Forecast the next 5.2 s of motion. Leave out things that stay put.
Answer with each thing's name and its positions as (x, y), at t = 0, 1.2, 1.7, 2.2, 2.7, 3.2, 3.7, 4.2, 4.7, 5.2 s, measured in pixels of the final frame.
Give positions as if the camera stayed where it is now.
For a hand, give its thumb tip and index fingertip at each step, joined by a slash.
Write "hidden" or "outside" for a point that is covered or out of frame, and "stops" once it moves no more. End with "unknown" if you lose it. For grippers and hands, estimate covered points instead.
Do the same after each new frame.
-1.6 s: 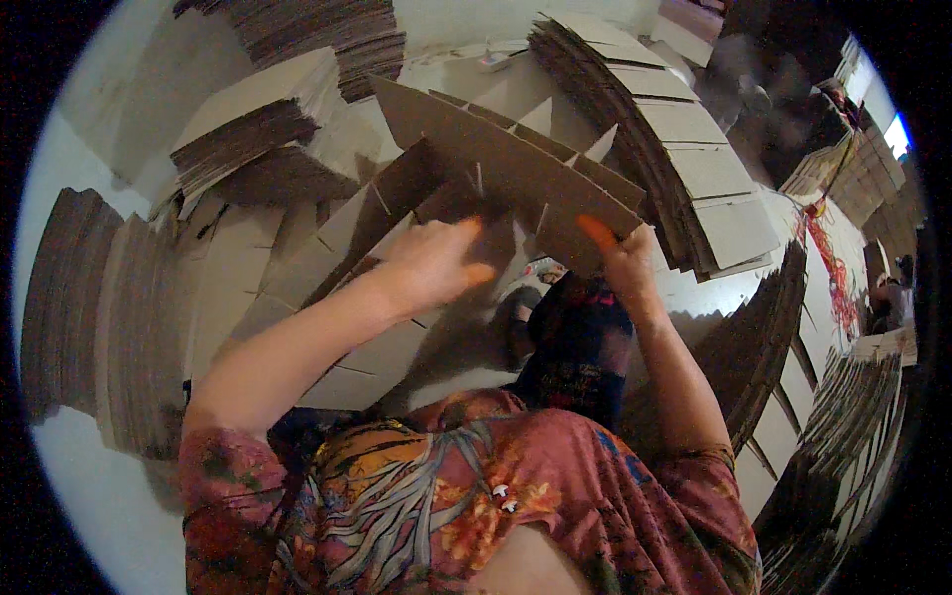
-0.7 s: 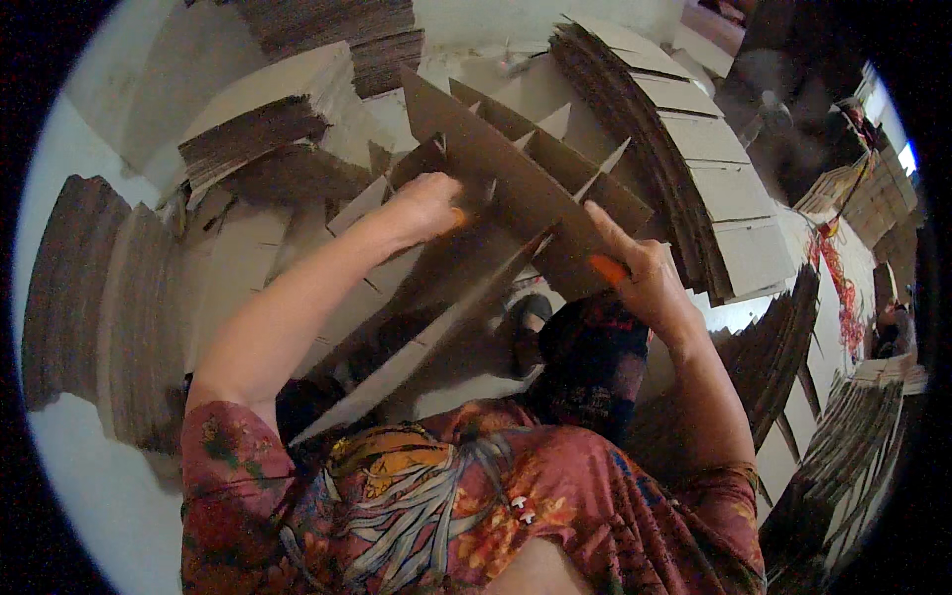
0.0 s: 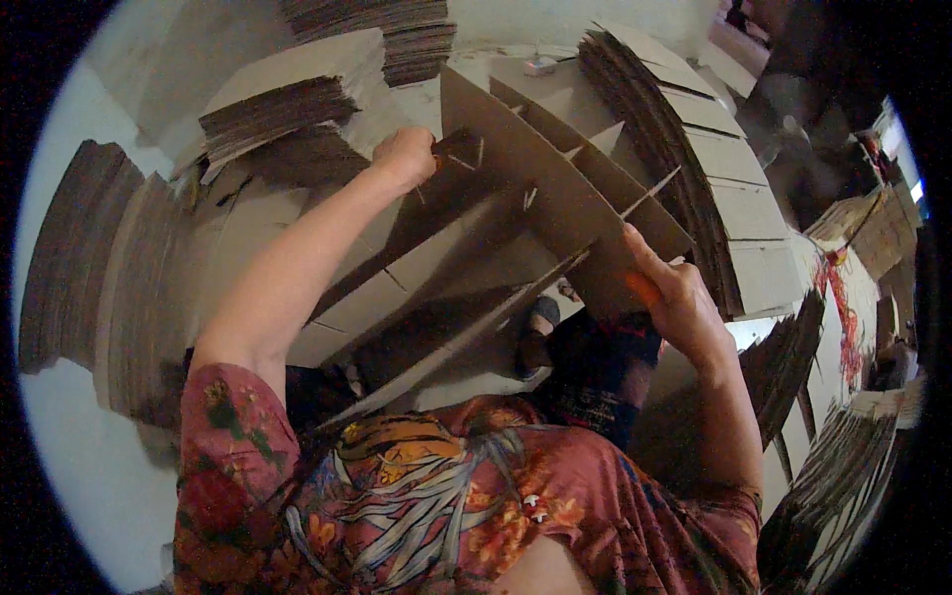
cardboard divider grid: (476, 238) (421, 211) (416, 236) (443, 228) (450, 228) (454, 231) (469, 229) (473, 222) (474, 220) (448, 194)
slotted cardboard sheet: (535, 186) (514, 151) (518, 146) stops
slotted cardboard sheet: (290, 71) (313, 44) (500, 135) (498, 148) (494, 173) (496, 176) (497, 185) (505, 187) (506, 192) (487, 198)
left hand: (437, 162)/(427, 158) (321, 76)/(333, 51) (373, 84)/(357, 62) (375, 101)/(370, 87) (397, 135)/(385, 133) (441, 221)/(440, 210) (417, 170)/(397, 149) (446, 203)/(434, 186) (420, 184)/(426, 157) (322, 97)/(310, 77)
right hand: (634, 280)/(624, 227) (575, 162)/(573, 131) (629, 207)/(622, 183) (600, 246)/(599, 234) (575, 266)/(578, 247) (586, 259)/(565, 196) (591, 255)/(565, 198) (597, 256)/(571, 204) (598, 268)/(569, 218) (558, 231)/(530, 186)

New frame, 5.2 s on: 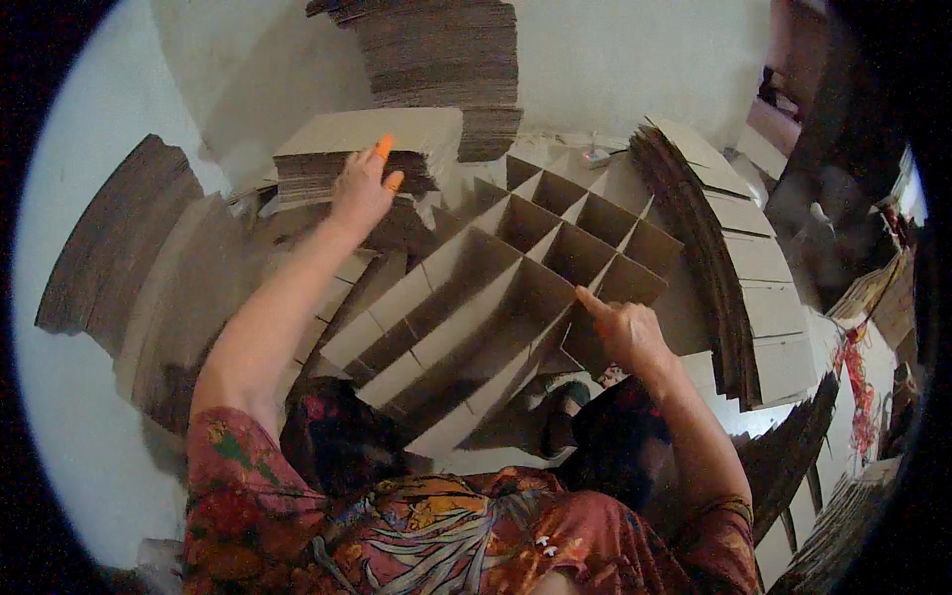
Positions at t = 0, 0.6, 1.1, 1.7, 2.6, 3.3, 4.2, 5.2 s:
cardboard divider grid: (513, 283) (529, 283) (529, 283) (464, 310) (494, 293) (514, 289) (528, 305) (533, 264)
slotted cardboard sheet: (538, 286) (565, 263) stops
slotted cardboard sheet: (369, 129) (361, 133) (533, 267) (540, 243) (485, 284) (492, 304) (491, 345) (507, 293)
slotted cardboard sheet: hidden hidden hidden hidden hidden (354, 144) (354, 144) (352, 120)
left hand: (402, 168)/(392, 146) (364, 148)/(372, 136) (430, 337)/(449, 309) (355, 387)/(353, 372) (361, 389)/(361, 379) (442, 410)/(436, 391) (386, 321)/(385, 305) (369, 128)/(375, 119)
right hand: (604, 324)/(584, 282) (618, 366)/(641, 343) (594, 368)/(590, 340) (662, 327)/(668, 302) (593, 326)/(592, 314) (576, 349)/(572, 339) (584, 387)/(558, 350) (581, 312)/(589, 273)

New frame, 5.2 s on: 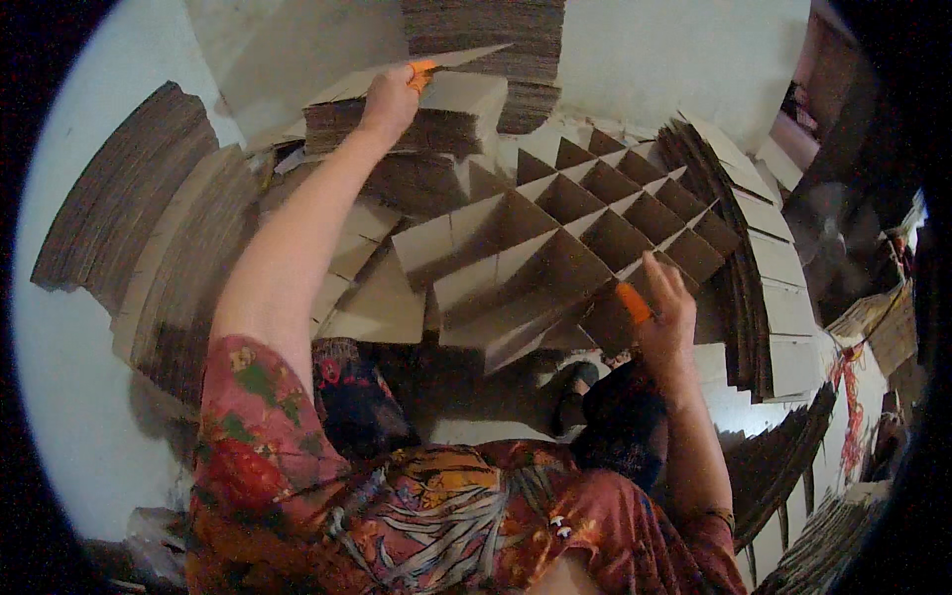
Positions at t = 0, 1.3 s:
slotted cardboard sheet: (409, 71) (515, 266)
left hand: (422, 83)/(428, 75) (369, 229)/(381, 217)
right hand: (627, 288)/(639, 251) (615, 336)/(619, 324)

